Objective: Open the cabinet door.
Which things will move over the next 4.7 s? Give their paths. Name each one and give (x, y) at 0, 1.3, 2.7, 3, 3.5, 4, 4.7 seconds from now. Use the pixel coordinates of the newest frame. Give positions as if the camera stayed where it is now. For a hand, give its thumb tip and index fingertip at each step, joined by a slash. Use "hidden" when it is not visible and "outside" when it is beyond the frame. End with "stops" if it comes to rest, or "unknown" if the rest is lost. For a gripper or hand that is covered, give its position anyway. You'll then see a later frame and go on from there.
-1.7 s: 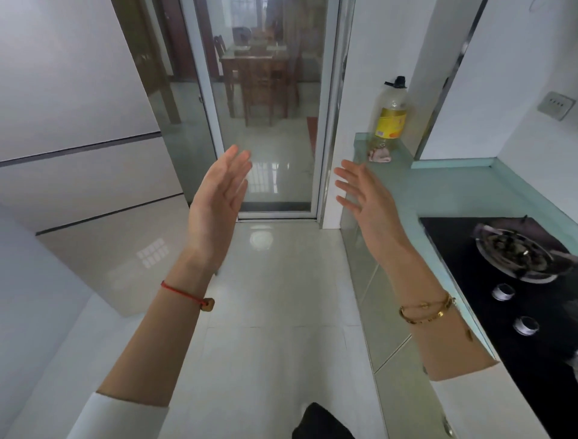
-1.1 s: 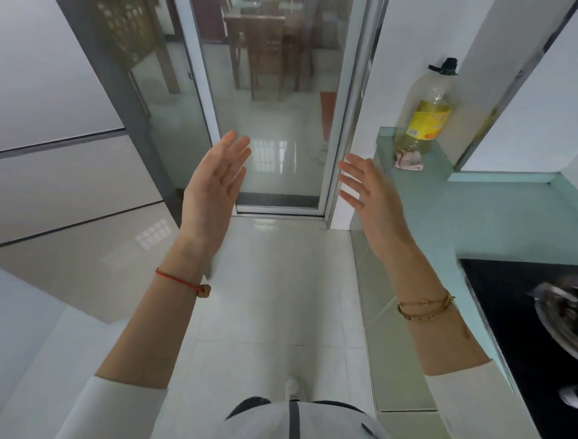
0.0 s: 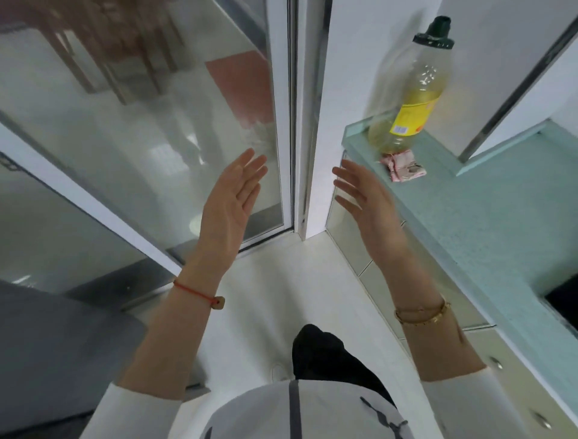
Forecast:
green cabinet door with silver frame: (348, 231) (348, 231) (348, 231) (360, 219) (339, 220) (307, 213) (299, 204)
left hand: (234, 171)/(252, 152) (334, 133)/(350, 133) (382, 215)/(391, 204) (365, 221)/(375, 207) (319, 234)/(324, 220) (286, 220)/(279, 201) (274, 206)/(266, 186)
right hand: (359, 169)/(341, 162) (404, 188)/(397, 179) (395, 227)/(406, 220) (381, 227)/(384, 225) (333, 225)/(336, 230) (282, 201)/(288, 193) (269, 184)/(269, 173)

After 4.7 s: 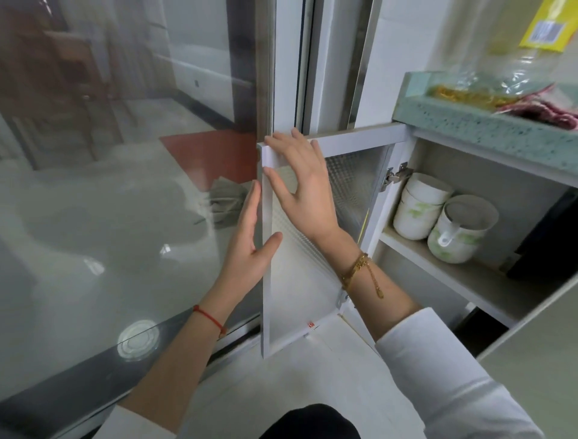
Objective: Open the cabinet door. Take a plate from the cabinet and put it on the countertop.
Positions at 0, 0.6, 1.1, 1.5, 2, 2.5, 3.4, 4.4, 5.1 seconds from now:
green cabinet door with silver frame: (318, 244) (329, 230) stops
green cabinet door with silver frame: (542, 367) (542, 367) outside outside outside hidden outside stops
blue and white floral plate: hidden hidden hidden hidden hidden outside outside (531, 392) (529, 394)
left hand: (279, 233)/(257, 184) (440, 267)/(449, 242) outside outside outside unknown
right hand: (270, 165)/(270, 140) (515, 246)/(531, 225) outside outside outside unknown

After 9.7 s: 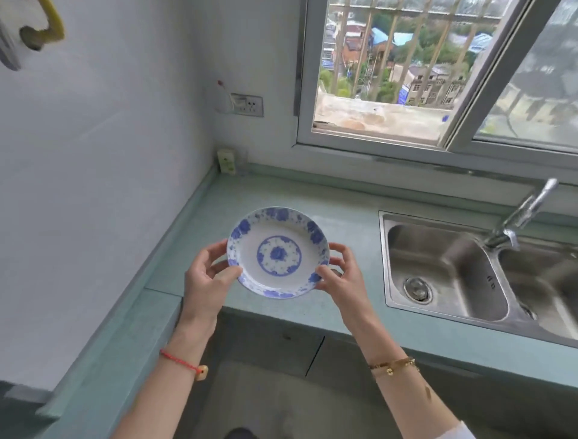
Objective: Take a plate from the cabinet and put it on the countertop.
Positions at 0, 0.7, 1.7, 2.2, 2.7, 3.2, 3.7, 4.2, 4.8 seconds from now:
blue and white floral plate: (278, 253) (263, 190) (264, 196) (265, 196) (265, 196) hidden hidden hidden hidden
left hand: (239, 268)/(232, 242) (242, 199)/(237, 186) (247, 200)/(243, 193) (224, 182)/(222, 177) (185, 253)/(181, 241) outside unknown
right hand: (316, 267)/(323, 246) (284, 201)/(288, 190) (279, 203)/(287, 198) (271, 184)/(272, 184) (243, 221)/(234, 217) outside unknown

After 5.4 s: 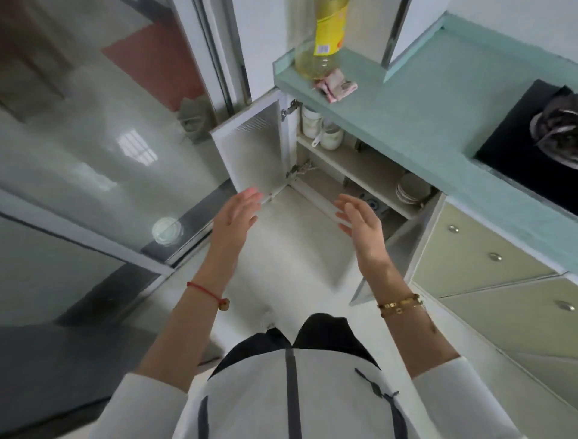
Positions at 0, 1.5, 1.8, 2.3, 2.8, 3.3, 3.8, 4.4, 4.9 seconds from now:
blue and white floral plate: (371, 204) (371, 204) (370, 203) (372, 204) (354, 203) (332, 196) (327, 165) (416, 141) outside
left hand: (262, 202)/(262, 188) (349, 197)/(350, 193) (360, 198)/(358, 194) (359, 203)/(363, 199) (342, 201)/(346, 195) (319, 197)/(321, 186) (306, 167)/(309, 151) (382, 128)/(404, 104) (568, 310)/outside
right hand: (348, 206)/(340, 198) (373, 217)/(373, 218) (380, 213)/(382, 215) (378, 216)/(384, 214) (361, 215)/(367, 211) (342, 208)/(348, 202) (342, 186)/(350, 176) (429, 187)/(453, 172) outside

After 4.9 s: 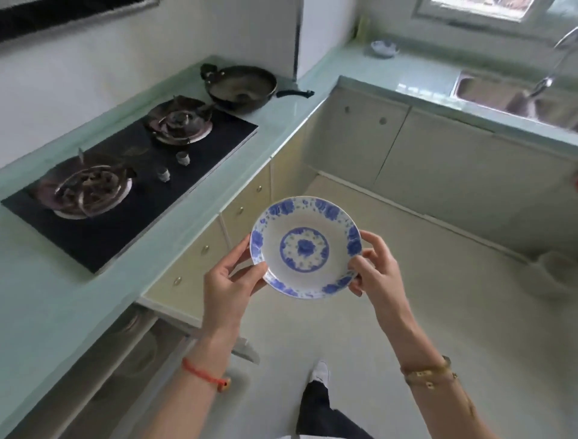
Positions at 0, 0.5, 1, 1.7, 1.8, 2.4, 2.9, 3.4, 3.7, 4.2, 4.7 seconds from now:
blue and white floral plate: (305, 247) (422, 167) (441, 98) (452, 52) (452, 48) (440, 44) (429, 56) stops
left hand: (269, 266)/(257, 238) (389, 173)/(387, 149) (416, 98)/(417, 81) (434, 52)/(432, 42) (436, 47)/(433, 39) (427, 43)/(422, 38) (419, 55)/(415, 52) (417, 57)/(414, 55) (420, 41)/(413, 42) (416, 21)/(413, 19) (423, 38)/(412, 37)
right hand: (353, 265)/(347, 237) (461, 184)/(458, 165) (467, 112)/(470, 98) (472, 58)/(476, 50) (472, 52)/(475, 44) (454, 49)/(456, 46) (443, 56)/(444, 56) (440, 61)/(443, 61) (445, 48)/(445, 51) (436, 19)/(431, 20) (422, 36)/(415, 36)

